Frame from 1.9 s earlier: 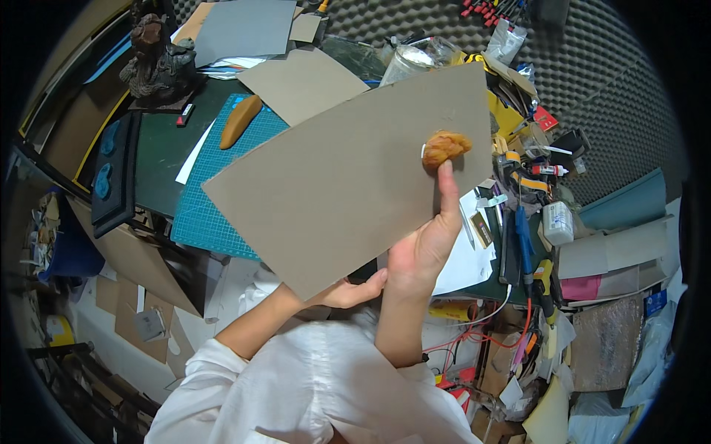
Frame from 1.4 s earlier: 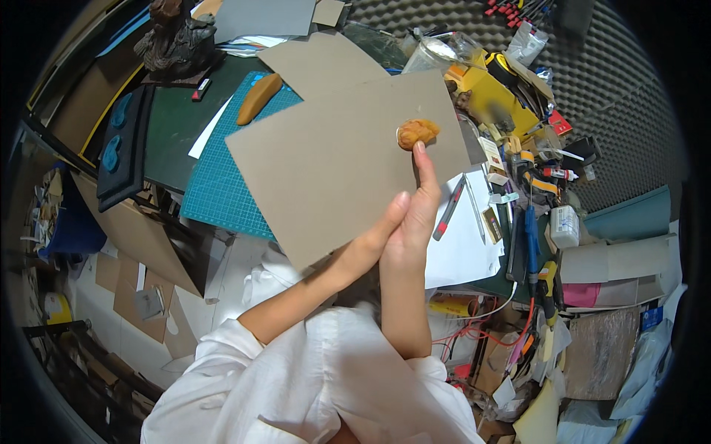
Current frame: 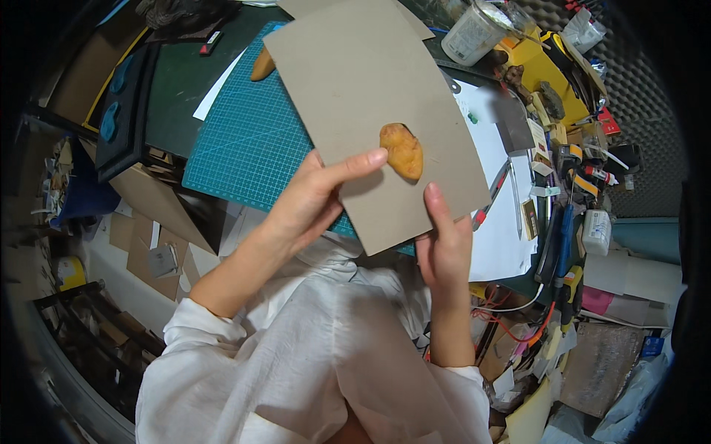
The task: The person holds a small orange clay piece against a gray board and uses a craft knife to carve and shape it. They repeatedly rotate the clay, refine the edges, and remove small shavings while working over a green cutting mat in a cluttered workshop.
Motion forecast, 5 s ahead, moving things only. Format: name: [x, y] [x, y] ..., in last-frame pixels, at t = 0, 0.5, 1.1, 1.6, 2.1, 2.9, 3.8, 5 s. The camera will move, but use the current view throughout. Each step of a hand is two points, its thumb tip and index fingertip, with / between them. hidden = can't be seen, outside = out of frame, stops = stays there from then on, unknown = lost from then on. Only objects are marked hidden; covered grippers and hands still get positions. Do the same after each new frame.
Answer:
gray cardboard sheet with cutout: [372, 117] [382, 116] [386, 115] [389, 116] [395, 112] [396, 112] [393, 114] [297, 208]
small orange carved piece: [402, 151] [402, 167] [404, 167] [405, 168] [412, 169] [412, 168] [412, 163] [320, 262]
left hand: [382, 151]/[381, 135] [394, 158]/[384, 138] [398, 160]/[389, 141] [398, 165]/[383, 131] [407, 162]/[399, 138] [406, 166]/[389, 128] [404, 161]/[388, 128] [311, 258]/[304, 238]
right hand: [434, 188]/[433, 161] [419, 211]/[430, 180] [425, 215]/[443, 178] [424, 215]/[441, 178] [430, 215]/[446, 179] [429, 216]/[446, 179] [427, 209]/[444, 176] [341, 291]/[345, 273]

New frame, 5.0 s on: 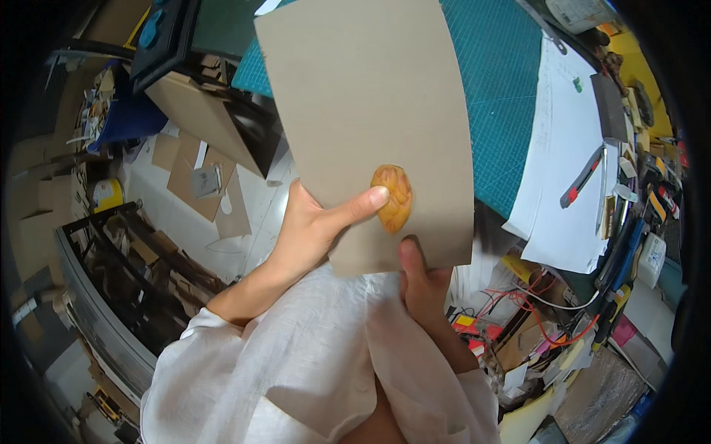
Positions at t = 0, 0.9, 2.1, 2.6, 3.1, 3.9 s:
gray cardboard sheet with cutout: [372, 128] [380, 144] [398, 158] [399, 160] [399, 159] [399, 153]
small orange carved piece: [392, 198] [400, 199] [398, 214] [397, 214] [397, 211] [398, 207]
left hand: [383, 190]/[376, 166] [388, 197]/[381, 162] [382, 192]/[392, 183] [390, 220]/[392, 186] [392, 214]/[393, 181] [393, 211]/[393, 176]
right hand: [406, 237]/[415, 217] [389, 238]/[425, 200] [408, 220]/[431, 187] [428, 206]/[432, 185] [431, 203]/[431, 186] [431, 196]/[432, 182]

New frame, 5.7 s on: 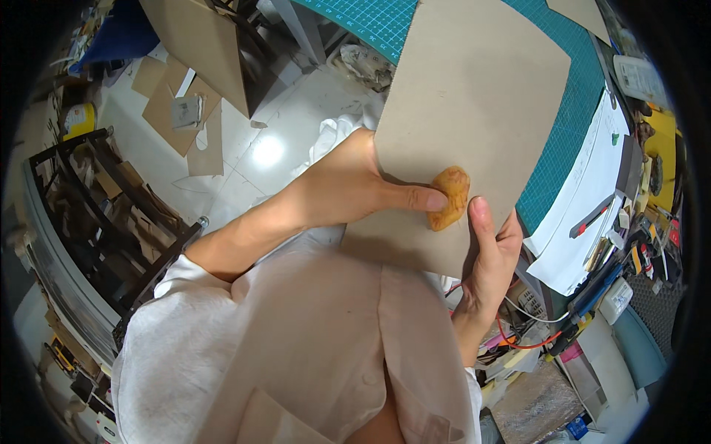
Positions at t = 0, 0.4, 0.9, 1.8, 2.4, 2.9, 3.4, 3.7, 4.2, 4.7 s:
gray cardboard sheet with cutout: [461, 131] [462, 133] [452, 136] [449, 130] [447, 99] [457, 107] [452, 113] [453, 116] [453, 121] [452, 125]
small orange carved piece: [450, 198] [450, 198] [436, 191] [433, 177] [413, 173] [433, 182] [441, 187] stops
silver mechanical pencil: hidden hidden hidden [603, 234] [603, 234] [630, 265] [476, 261] [480, 257] [497, 252] [488, 259]
left hand: [445, 202]/[449, 170] [441, 202]/[444, 169] [431, 194]/[436, 155] [436, 181]/[424, 143] [414, 180]/[409, 130] [433, 181]/[430, 137] [436, 189]/[435, 153] [439, 189]/[439, 153] stops
right hand: [479, 200]/[483, 173] [477, 201]/[480, 176] [477, 225]/[469, 210] [580, 255]/[573, 224] [614, 248]/[616, 244] [634, 260]/[633, 265] [454, 250]/[487, 231] [459, 235]/[489, 218] [479, 229]/[493, 219] [470, 234]/[491, 225]

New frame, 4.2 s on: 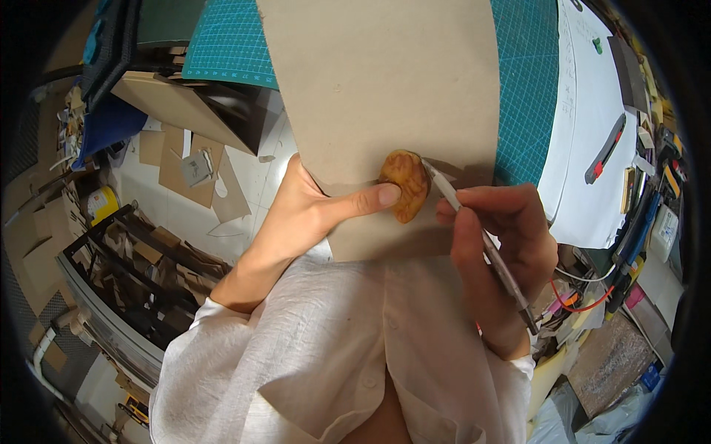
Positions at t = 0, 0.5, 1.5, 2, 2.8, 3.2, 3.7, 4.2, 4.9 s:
gray cardboard sheet with cutout: [389, 109] [388, 113] [386, 116] [381, 113] [376, 113] [373, 112] [370, 111] [374, 111] outside
small orange carved piece: [405, 185] [405, 185] [402, 185] [399, 184] [392, 183] [390, 181] [386, 181] [390, 180] [491, 108]
silver mechanical pencil: [481, 239] [472, 249] [465, 264] [465, 266] [467, 268] [465, 275] [462, 280] [484, 276] [552, 171]
left hand: [396, 191]/[394, 152] [396, 190]/[395, 151] [396, 192]/[390, 149] [394, 193]/[389, 149] [387, 195]/[378, 141] [384, 193]/[375, 144] [380, 189]/[371, 146] [382, 192]/[379, 144] [456, 81]/[449, 60]
right hand: [454, 217]/[469, 200] [447, 224]/[466, 208] [443, 236]/[462, 224] [449, 237]/[458, 227] [445, 236]/[459, 231] [442, 241]/[455, 234] [437, 239]/[455, 231] [459, 241]/[468, 225] [473, 140]/[537, 112]

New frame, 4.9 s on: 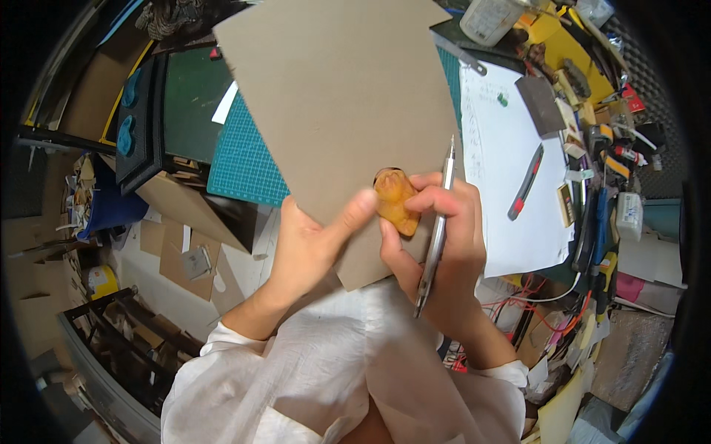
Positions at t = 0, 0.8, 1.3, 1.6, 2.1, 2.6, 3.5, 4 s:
gray cardboard sheet with cutout: [347, 124] [373, 137] [384, 151] [386, 147] [390, 146] [387, 147] [396, 157] hidden
small orange carved piece: [396, 201] [509, 117] stops
silver mechanical pencil: [439, 225] [591, 126] [557, 166] stops
gray and red craft knife: [526, 183] [526, 183] [525, 181] [550, 185] [500, 125] [430, 134] [428, 148] [411, 159]
left hand: [370, 192]/[372, 176] [350, 147]/[311, 94] [355, 160]/[348, 102] [354, 213]/[370, 128] [366, 207]/[377, 123] [359, 212]/[380, 125] [344, 206]/[377, 129] unknown
right hand: [394, 222]/[420, 195] [581, 151]/[582, 158] [526, 171]/[544, 181] [558, 171]/[554, 172] [535, 147]/[534, 130] [470, 138]/[450, 138] [433, 182]/[430, 162] [443, 185]/[433, 167]

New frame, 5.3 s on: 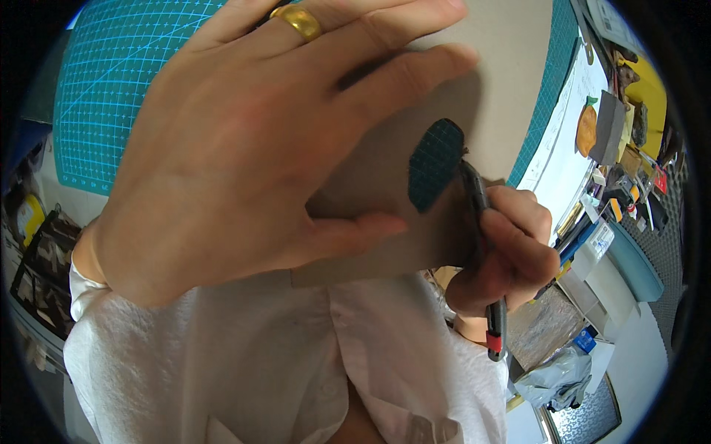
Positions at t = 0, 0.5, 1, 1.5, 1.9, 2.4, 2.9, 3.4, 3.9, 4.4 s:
gray cardboard sheet with cutout: hidden hidden [432, 98] [472, 93] [461, 145] [461, 145] [461, 145] [461, 145] [461, 145] [435, 163]
small orange carved piece: [587, 130] [587, 130] [587, 130] [587, 130] [580, 119] [614, 211] [569, 55] [559, 30] [577, 175] [592, 199]
gray and red craft knife: [488, 255] [464, 278] [539, 297] [579, 215] hidden hidden hidden hidden [601, 374] [601, 374]
small green leaf-shaped piece: [591, 101] [591, 101] [591, 101] [591, 101] [591, 101] [591, 101] [591, 101] [578, 89] [608, 133] [608, 133]
right hand: [499, 279]/[492, 215] [491, 281]/[482, 238] [578, 293]/[552, 266] [571, 191]/[573, 200] [568, 122]/[583, 119] [594, 202]/[624, 187] [573, 177]/[587, 160] [579, 94]/[588, 89] [571, 174]/[581, 134] [588, 202]/[595, 167]

